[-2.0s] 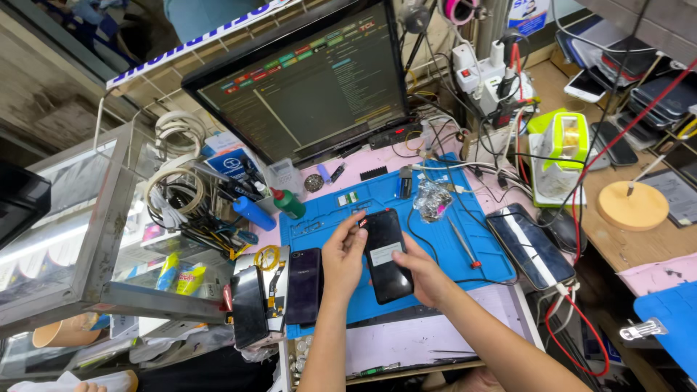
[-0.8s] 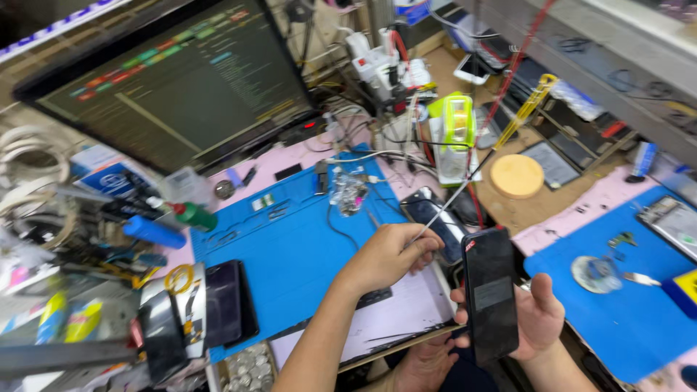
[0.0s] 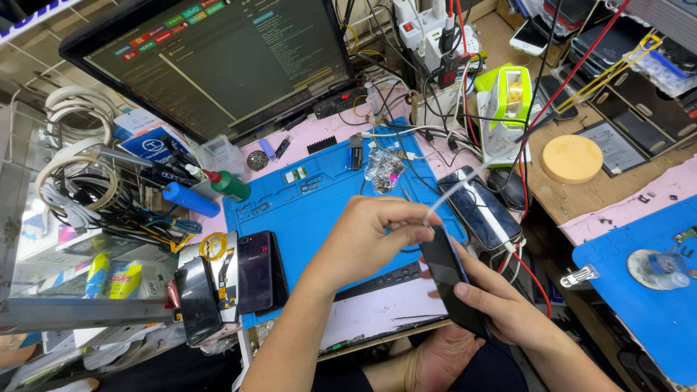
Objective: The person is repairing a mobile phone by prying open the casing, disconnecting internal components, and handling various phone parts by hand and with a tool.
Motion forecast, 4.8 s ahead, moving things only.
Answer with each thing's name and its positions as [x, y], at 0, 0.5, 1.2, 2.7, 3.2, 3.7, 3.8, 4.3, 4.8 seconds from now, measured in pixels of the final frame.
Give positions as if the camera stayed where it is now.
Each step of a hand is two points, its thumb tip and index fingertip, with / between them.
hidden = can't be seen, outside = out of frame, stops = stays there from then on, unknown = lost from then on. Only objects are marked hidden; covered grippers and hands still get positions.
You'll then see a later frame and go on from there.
black smartphone with white screen label: [452, 281] [473, 285] [472, 296] [337, 291] [346, 287] [347, 287] [348, 287] [347, 290] [354, 294]
thin grey tool with yellow elastic tether: [460, 185] [477, 195] [502, 206] [524, 144] stops
left hand: [426, 235]/[435, 220] [431, 269]/[438, 254] [450, 278]/[457, 262] [318, 280]/[330, 261] [327, 277]/[340, 258] [330, 278]/[343, 259] [330, 277]/[342, 259] [332, 279]/[345, 263] [338, 282]/[351, 266]
right hand: [461, 284]/[440, 245] [462, 298]/[458, 277] [458, 304]/[461, 281] [370, 268]/[352, 254] [378, 267]/[355, 252] [379, 267]/[357, 253] [379, 268]/[359, 253] [379, 273]/[361, 258] [378, 271]/[365, 262]

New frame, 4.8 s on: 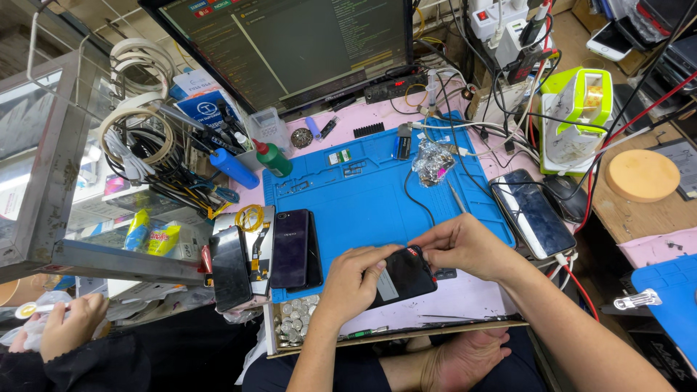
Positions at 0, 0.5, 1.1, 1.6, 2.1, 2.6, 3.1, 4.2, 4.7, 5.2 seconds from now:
black smartphone with white screen label: [396, 277] [399, 285] [398, 270] [400, 272] [396, 246] [369, 218] [373, 219] [387, 226] [387, 225] [394, 228]
left hand: [384, 262]/[399, 248] [392, 269]/[408, 260] [390, 253]/[404, 244] [391, 256]/[405, 248] [359, 221]/[354, 193] [339, 200]/[341, 185] [345, 195]/[350, 181] [370, 192]/[370, 176] [364, 187]/[380, 214] [377, 192]/[387, 215]
right hand: [423, 258]/[409, 247] [433, 262]/[419, 258] [434, 256]/[419, 241] [437, 258]/[422, 243] [444, 236]/[437, 228] [406, 248]/[403, 231] [405, 255]/[398, 231] [389, 184]/[386, 177] [410, 232]/[399, 207] [414, 231]/[402, 209]

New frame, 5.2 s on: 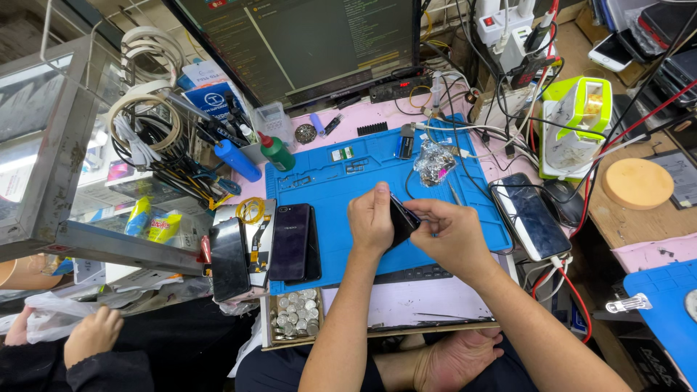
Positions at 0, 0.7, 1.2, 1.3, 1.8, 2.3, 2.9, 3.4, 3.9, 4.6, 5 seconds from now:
black smartphone with white screen label: [397, 221] [384, 221] [382, 221] [386, 218] [369, 214] [385, 219] [379, 215] [389, 197] [389, 203] [386, 204] [378, 206]
left hand: [382, 184]/[390, 209] [411, 185]/[412, 171] [414, 188]/[413, 172] [397, 179]/[391, 163] [329, 181]/[341, 171] [358, 177]/[373, 174] [352, 169]/[372, 162] [402, 225]/[378, 172] [399, 237]/[379, 176] [399, 235]/[377, 174] [388, 236]/[366, 178]
right hand: [417, 225]/[406, 202] [420, 221]/[408, 192] [417, 213]/[413, 203] [425, 208]/[419, 196] [403, 240]/[402, 229] [393, 230]/[391, 186] [403, 229]/[395, 195] [399, 246]/[394, 202] [402, 247]/[392, 207] [406, 240]/[399, 198] [410, 233]/[401, 196]

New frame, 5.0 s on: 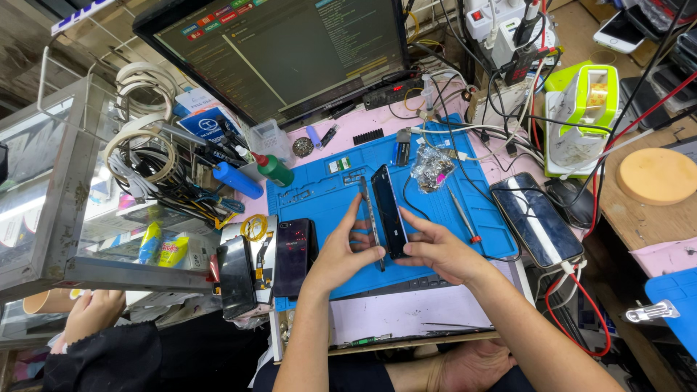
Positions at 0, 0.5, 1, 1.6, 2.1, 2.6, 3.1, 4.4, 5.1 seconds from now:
black smartphone with white screen label: [371, 223] [362, 235] [359, 238] [368, 237] [376, 239] [385, 238] [377, 239] [378, 231] [378, 229]
black phone back cover: [389, 212] [388, 213] [372, 233] [385, 230] [394, 234] [405, 238] [401, 235] [394, 240] [394, 240]
left hand: [382, 253]/[358, 195] [375, 266]/[348, 207] [369, 269]/[350, 215] [388, 265]/[350, 212] [396, 267]/[354, 214] [406, 271]/[350, 212] [397, 267]/[349, 216] [391, 255]/[345, 208] [389, 256]/[343, 209]
right hand: [406, 248]/[396, 209] [418, 229]/[398, 212] [391, 276]/[384, 233] [409, 265]/[397, 230] [407, 257]/[403, 228] [415, 249]/[410, 230] [414, 248]/[410, 229] [411, 229]/[410, 234] [408, 239]/[406, 237]

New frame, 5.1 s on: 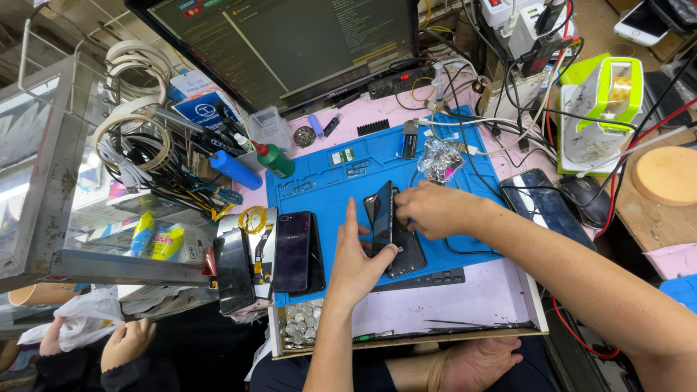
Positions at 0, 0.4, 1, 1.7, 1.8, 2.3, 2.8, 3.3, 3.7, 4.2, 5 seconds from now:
black smartphone with white screen label: [383, 221] [380, 220] [380, 220] [381, 219] [381, 220] [380, 221] [371, 233] [378, 243] [387, 248] [393, 253] [397, 257]
left hand: [394, 249]/[347, 200] [389, 247]/[343, 198] [390, 248]/[345, 199] [388, 247]/[346, 198] [389, 247]/[346, 198] [386, 248]/[345, 202] [371, 264]/[359, 216] [394, 282]/[367, 220] [408, 293]/[373, 225] [414, 310]/[378, 236] [418, 315]/[383, 239]
right hand: [413, 232]/[410, 230] [411, 225]/[409, 227] [407, 226]/[402, 225] [417, 225]/[402, 226] [418, 223]/[400, 223] [413, 224]/[394, 215] [414, 231]/[401, 214] [406, 258]/[393, 240] [418, 259]/[409, 241] [421, 272]/[417, 257] [425, 274]/[425, 260]

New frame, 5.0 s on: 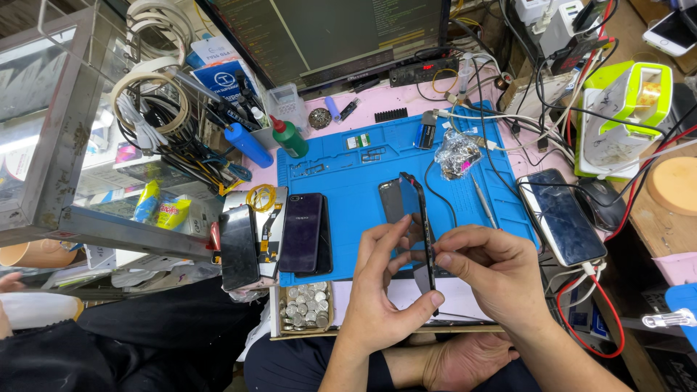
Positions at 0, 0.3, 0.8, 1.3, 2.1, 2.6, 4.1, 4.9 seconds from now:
black smartphone with white screen label: [419, 240] [419, 240] [418, 241] [417, 241] [416, 240] [417, 240] [421, 248] [428, 260]
left hand: [440, 297]/[408, 219] [440, 296]/[408, 219] [441, 297]/[408, 220] [440, 296]/[405, 220] [437, 293]/[372, 212] [433, 292]/[371, 216] [441, 312]/[382, 224] [438, 314]/[398, 224]
right hand: [445, 259]/[446, 245] [445, 262]/[448, 245] [444, 263]/[442, 245] [445, 262]/[439, 248] [445, 261]/[442, 252] [448, 263]/[445, 253] [462, 259]/[448, 258] [461, 262]/[450, 263]

